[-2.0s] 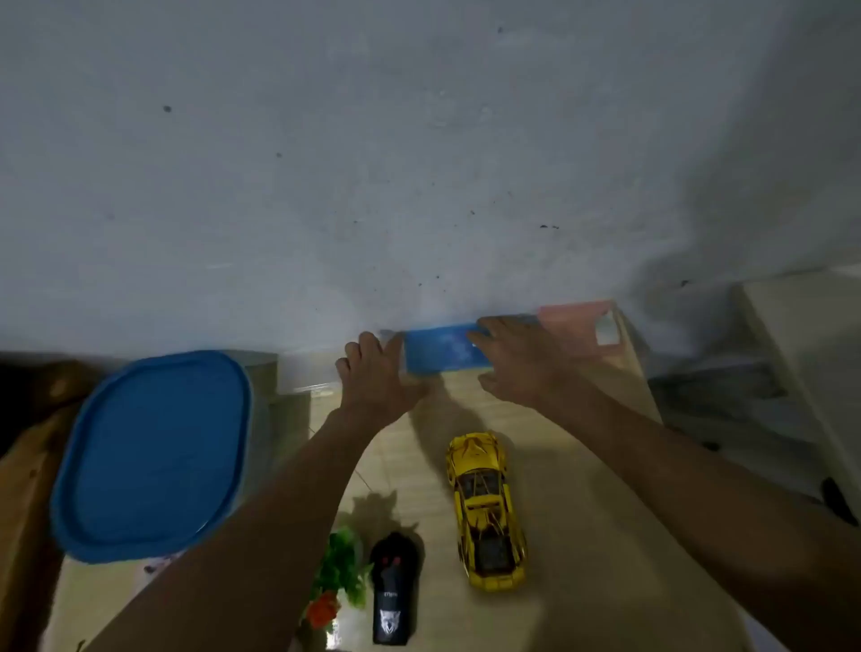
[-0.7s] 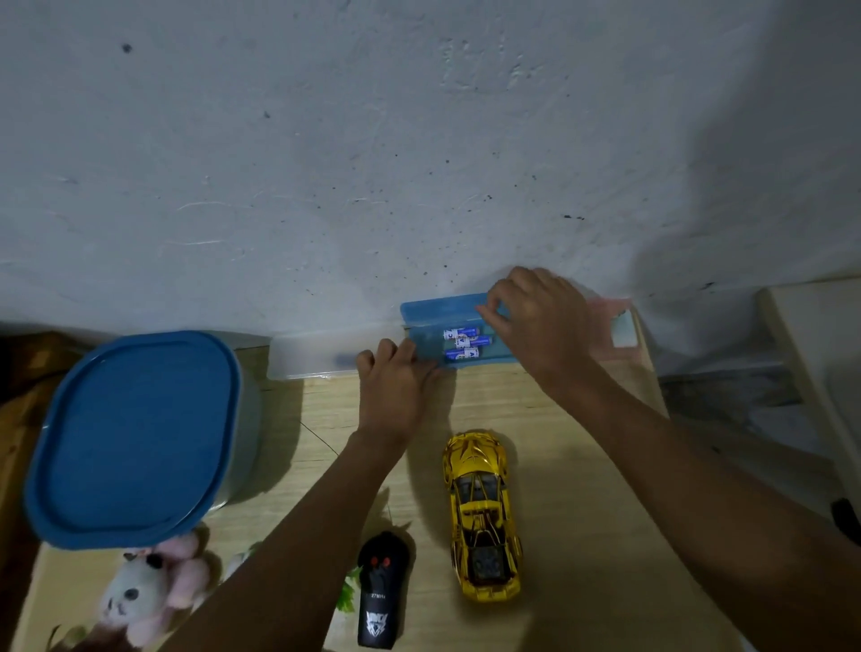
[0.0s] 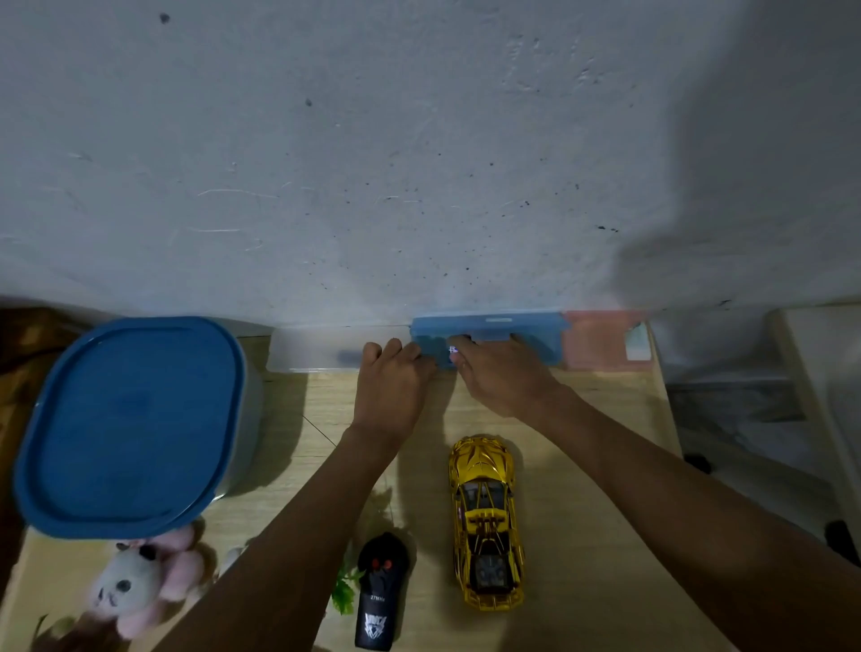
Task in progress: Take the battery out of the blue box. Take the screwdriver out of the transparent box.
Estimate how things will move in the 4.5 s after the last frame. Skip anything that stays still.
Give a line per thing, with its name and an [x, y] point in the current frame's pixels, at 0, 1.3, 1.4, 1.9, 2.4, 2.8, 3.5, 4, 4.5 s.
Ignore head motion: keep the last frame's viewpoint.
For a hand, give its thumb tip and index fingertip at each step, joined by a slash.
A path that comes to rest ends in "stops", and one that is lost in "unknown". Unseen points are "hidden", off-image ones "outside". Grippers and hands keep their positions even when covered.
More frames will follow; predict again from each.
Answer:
blue and white battery: hidden [536, 407] [540, 408] [510, 374] stops
left hand: [416, 380]/[420, 375] [414, 382]/[422, 374] [412, 380]/[420, 376] [411, 376]/[415, 372] [357, 376]/[299, 335] [351, 373]/[292, 349] [341, 368]/[286, 345] [345, 374]/[276, 341] [300, 362]/[273, 337]
right hand: [454, 351]/[454, 342] [502, 414]/[517, 370] [516, 419]/[523, 384] [522, 387]/[519, 370] [420, 371]/[415, 349] [351, 373]/[345, 338] [343, 360]/[350, 346] [351, 318]/[348, 325] [348, 355]/[356, 345]

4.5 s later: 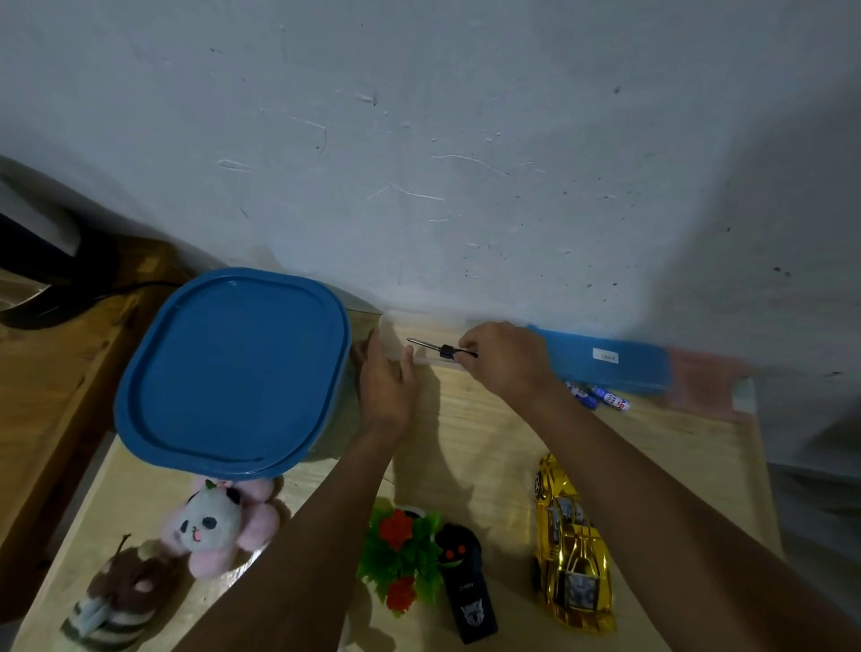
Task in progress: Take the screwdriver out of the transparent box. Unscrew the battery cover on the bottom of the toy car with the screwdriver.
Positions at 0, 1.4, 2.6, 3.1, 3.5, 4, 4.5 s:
black-handled screwdriver: [449, 351] [671, 496] [709, 545] [667, 527] [642, 519] [645, 505] [686, 488]
gold toy car: [573, 544] [573, 544] [594, 574] [625, 596] [643, 606] [666, 618] [635, 569]
black battery cover: hidden hidden hidden [631, 593] [648, 605] [669, 615] [638, 565]
left hand: [409, 346]/[385, 316] [544, 472]/[532, 441] [623, 587]/[605, 531] [619, 569]/[637, 574] [621, 560]/[633, 562] [630, 556]/[640, 564] [634, 554]/[625, 532]
right hand: [456, 349]/[461, 341] [678, 556]/[647, 537] [711, 584]/[736, 627] [662, 592]/[663, 554] [668, 584]/[648, 526] [677, 572]/[660, 571] [757, 566]/[709, 553]

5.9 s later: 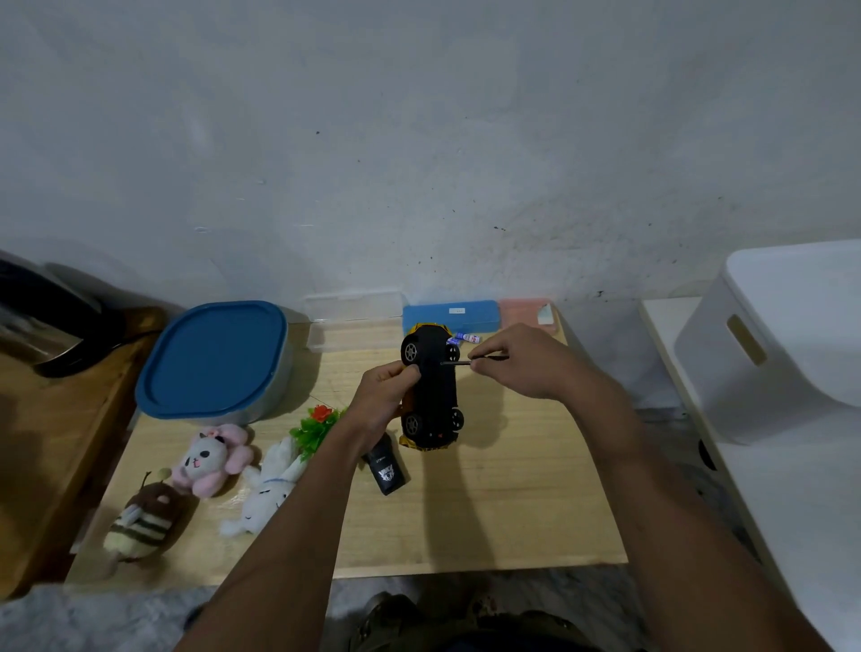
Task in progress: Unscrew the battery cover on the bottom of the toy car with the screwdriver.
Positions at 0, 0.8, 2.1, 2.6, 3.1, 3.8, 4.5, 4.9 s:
black-handled screwdriver: [479, 359] [473, 353] [477, 355] [482, 358] [486, 355] [481, 351] [481, 331] [475, 328]
gold toy car: [429, 386] [427, 383] [430, 387] [440, 387] [439, 384] [432, 376] [426, 354] [419, 355]
black battery cover: [435, 384] [432, 381] [436, 386] [446, 386] [446, 381] [437, 375] [433, 354] [426, 354]
left hand: [419, 372]/[434, 381] [413, 365]/[428, 376] [418, 370]/[433, 380] [429, 369]/[443, 378] [426, 366]/[441, 369] [417, 360]/[432, 363] [414, 339]/[430, 340] [409, 343]/[424, 342]
right hand: [470, 359]/[465, 356] [474, 356]/[467, 339] [474, 350]/[489, 355] [483, 342]/[523, 355] [491, 346]/[514, 363] [481, 355]/[485, 341] [491, 333]/[504, 338] [478, 333]/[483, 320]

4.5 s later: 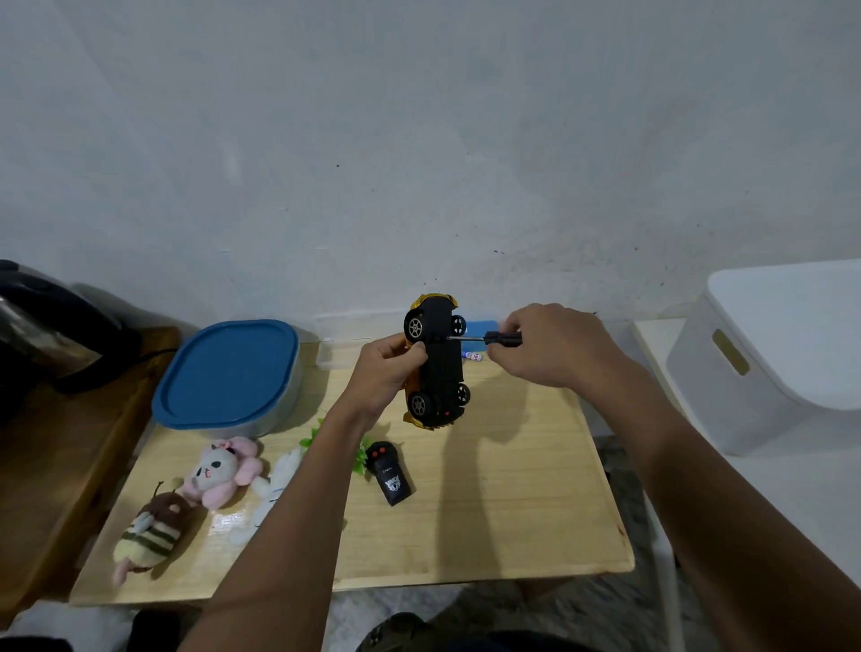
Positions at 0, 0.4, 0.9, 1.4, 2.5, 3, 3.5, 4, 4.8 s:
left hand: [423, 346]/[438, 348] [419, 349]/[433, 349] [419, 346]/[434, 347] [431, 347]/[441, 351] [431, 350]/[440, 356] [430, 357]/[441, 361] [421, 352]/[427, 363] [419, 358]/[432, 358] [422, 368]/[435, 367]
right hand: [495, 338]/[507, 344] [483, 337]/[487, 326] [482, 340]/[483, 332] [489, 333]/[494, 330] [485, 329]/[507, 335] [494, 337]/[480, 332] [473, 335]/[463, 333] [467, 341]/[485, 347] [478, 349]/[483, 354]

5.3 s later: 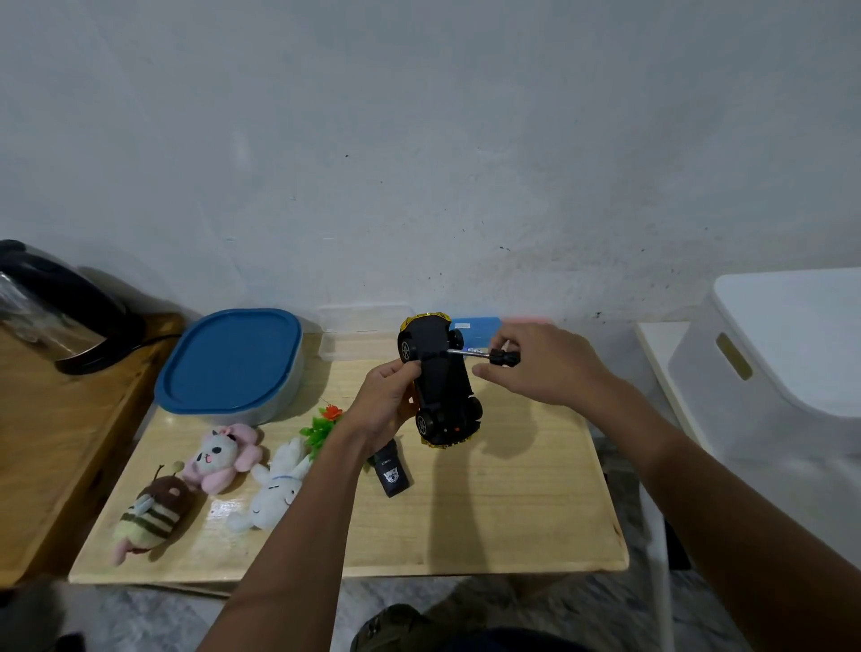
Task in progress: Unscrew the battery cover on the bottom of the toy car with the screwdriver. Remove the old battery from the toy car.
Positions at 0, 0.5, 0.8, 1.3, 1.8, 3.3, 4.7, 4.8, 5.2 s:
black-handled screwdriver: [488, 355] [485, 359] [496, 346] [523, 414] [526, 411] [527, 422] stops
gold toy car: [439, 379] [445, 391] [438, 389] [424, 397] [434, 396] [426, 392] [431, 390] stops
black battery cover: [443, 378] [448, 387] [463, 377] [506, 435] stops
blue and white battery: hidden hidden [432, 379] [424, 386] [434, 386] [431, 382] [492, 385] hidden hidden
left hand: [425, 367]/[442, 369] [429, 373]/[448, 378] [422, 374]/[438, 377] [414, 381]/[429, 385] [421, 383]/[437, 383] [420, 377]/[430, 375] [418, 370]/[430, 372] [420, 370]/[434, 373] [427, 373]/[441, 376]
right hand: [473, 366]/[494, 359] [453, 379]/[461, 373] [474, 366]/[478, 369] [507, 427]/[512, 438] [521, 416]/[527, 419] [445, 375]/[439, 380] [485, 362]/[470, 347] [462, 362]/[451, 367] [424, 390]/[433, 379]

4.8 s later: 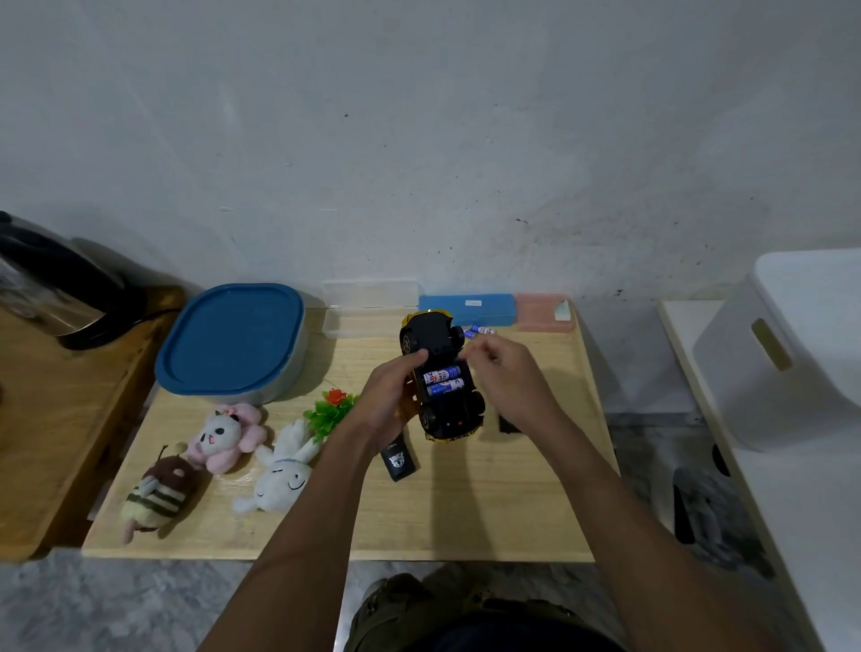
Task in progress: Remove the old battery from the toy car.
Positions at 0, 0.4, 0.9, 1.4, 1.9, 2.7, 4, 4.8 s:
blue and white battery: [443, 374] [450, 377] [450, 383] hidden hidden hidden [495, 378] hidden
blue and white battery: [445, 386] [447, 388] [450, 392] [452, 395] [446, 387] [452, 379] [454, 372] [520, 357]
left hand: [427, 355]/[441, 356] [434, 359]/[449, 361] [438, 363]/[453, 369] [432, 360]/[449, 363] [425, 355]/[439, 357] [434, 351]/[443, 346] [424, 341]/[439, 342] [416, 349]/[421, 352]
right hand: [472, 348]/[460, 352] [431, 378]/[440, 365] [442, 387]/[445, 380] [471, 342]/[466, 361] [489, 362]/[475, 366] [451, 375]/[458, 375] [451, 374]/[465, 361] [511, 337]/[499, 334]

